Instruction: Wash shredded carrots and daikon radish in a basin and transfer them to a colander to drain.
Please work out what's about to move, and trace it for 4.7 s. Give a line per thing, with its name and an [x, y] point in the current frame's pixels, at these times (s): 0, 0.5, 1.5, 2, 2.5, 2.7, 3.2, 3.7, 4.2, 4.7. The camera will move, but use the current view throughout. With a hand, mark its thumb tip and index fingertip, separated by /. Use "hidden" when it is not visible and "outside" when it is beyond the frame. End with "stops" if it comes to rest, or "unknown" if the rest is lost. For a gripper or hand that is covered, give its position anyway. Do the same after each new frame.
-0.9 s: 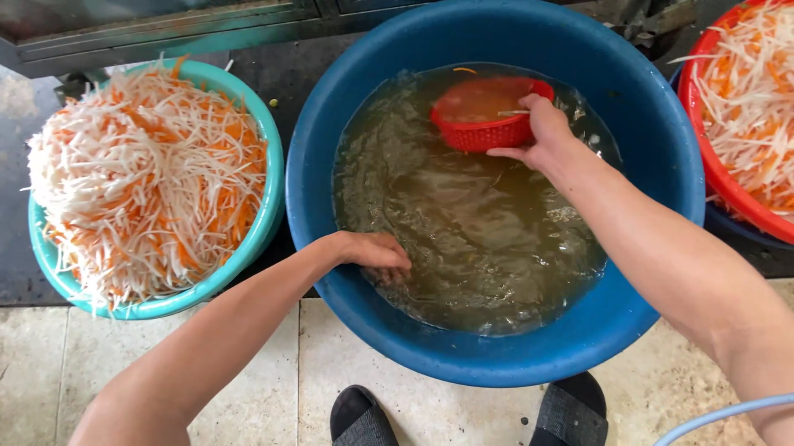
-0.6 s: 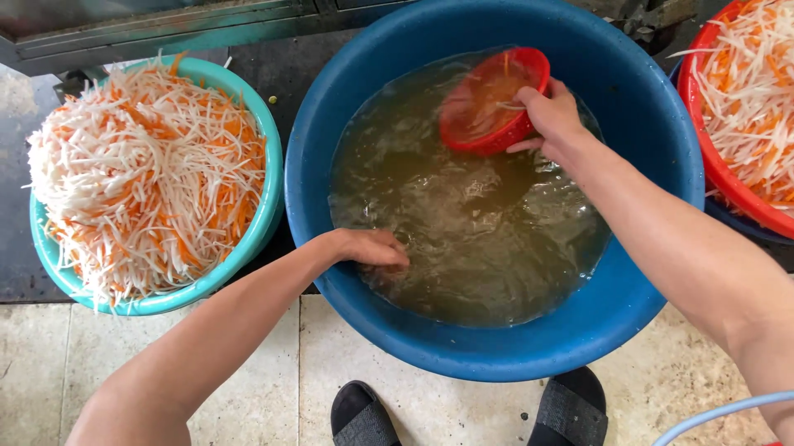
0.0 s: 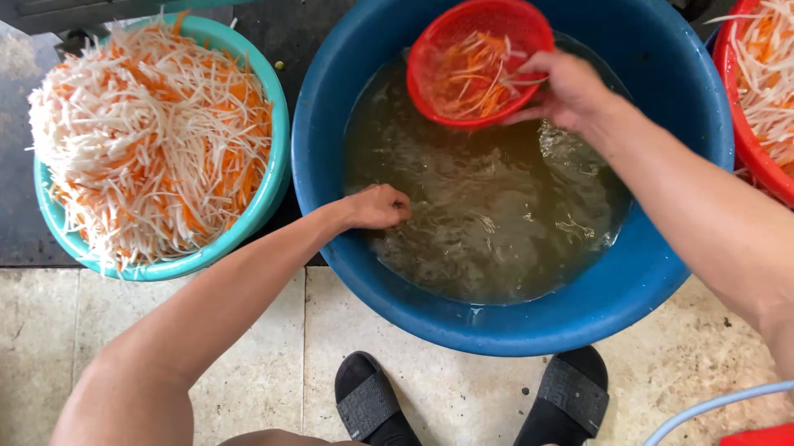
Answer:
small red strainer basket: [479, 62] [560, 93] [444, 201] [566, 91] [514, 179] [469, 198] [477, 104] [519, 119] [639, 59] outside
small bunch of carrot and daikon shreds: [479, 74] [561, 86] [447, 207] [559, 93] [521, 172] [479, 192] [479, 114] [506, 127] [613, 70] hidden
left hand: [407, 214]/[407, 216] [401, 223]/[402, 225] [365, 127]/[373, 112] [381, 133]/[386, 125] [394, 143]/[398, 144] [386, 141]/[391, 131] [367, 123]/[376, 118] [383, 129]/[394, 140] [392, 146]/[398, 147] [407, 194]/[402, 155]
right hand: [525, 65]/[510, 52] [592, 105]/[602, 44] [492, 200]/[479, 181] [618, 84]/[606, 50] [554, 186]/[543, 118] [512, 198]/[503, 156] [524, 122]/[514, 96] [567, 132]/[557, 124] [717, 89]/[700, 67] outside

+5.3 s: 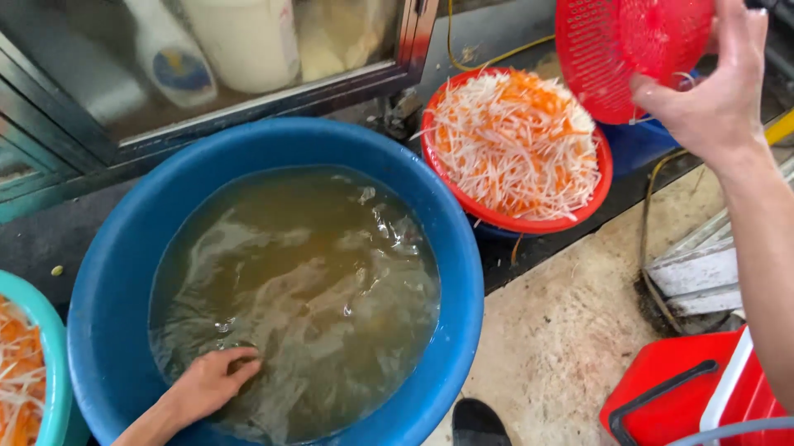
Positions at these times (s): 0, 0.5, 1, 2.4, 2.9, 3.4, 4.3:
small red strainer basket: [630, 52] [264, 153] outside [597, 132] [625, 125] [656, 118] hidden
left hand: [261, 366]/[255, 358] [103, 318]/[117, 304] unknown
right hand: [635, 84]/[695, 3] [300, 146]/[290, 104] outside [692, 116]/[668, 123] unknown

